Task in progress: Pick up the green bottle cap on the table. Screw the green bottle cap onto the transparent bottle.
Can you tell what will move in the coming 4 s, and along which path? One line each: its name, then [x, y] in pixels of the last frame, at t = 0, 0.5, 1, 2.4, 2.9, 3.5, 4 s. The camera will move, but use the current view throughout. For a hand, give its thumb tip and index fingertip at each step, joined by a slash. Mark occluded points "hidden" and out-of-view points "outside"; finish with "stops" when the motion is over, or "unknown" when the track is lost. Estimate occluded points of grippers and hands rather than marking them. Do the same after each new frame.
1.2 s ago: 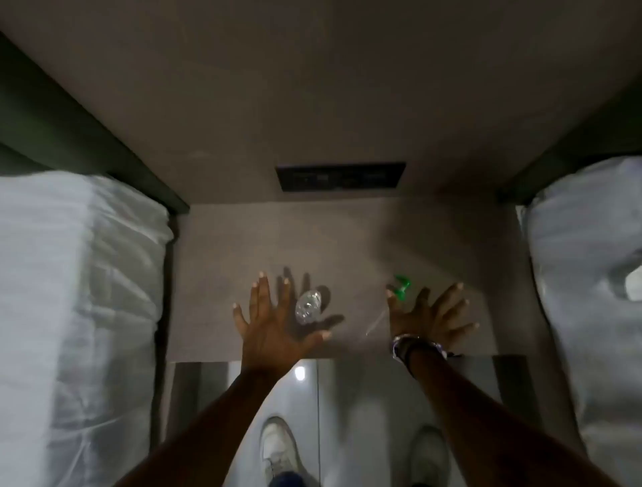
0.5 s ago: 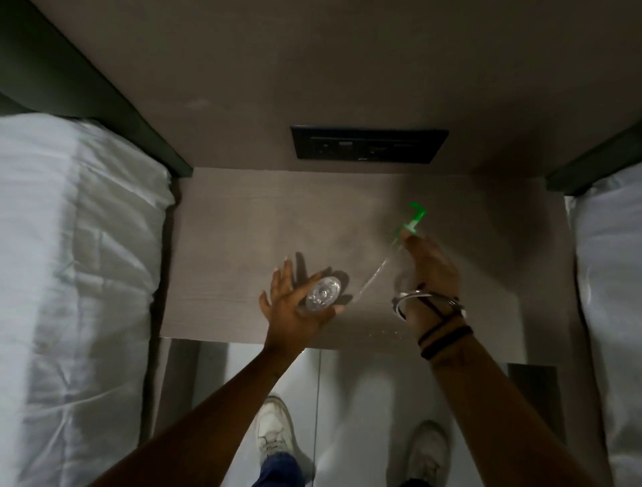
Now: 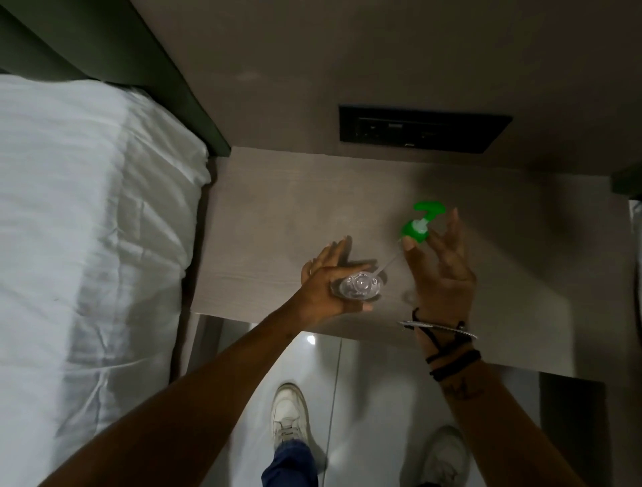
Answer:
green pump bottle cap with tube: [420, 224] [369, 275] [366, 282] [366, 281] [369, 276] [375, 273] [374, 290]
right hand: [403, 240]/[418, 224] [361, 289]/[368, 272] [359, 301]/[369, 263] [347, 297]/[370, 267] [354, 295]/[364, 255] [354, 288]/[370, 265] [363, 277]/[381, 285]

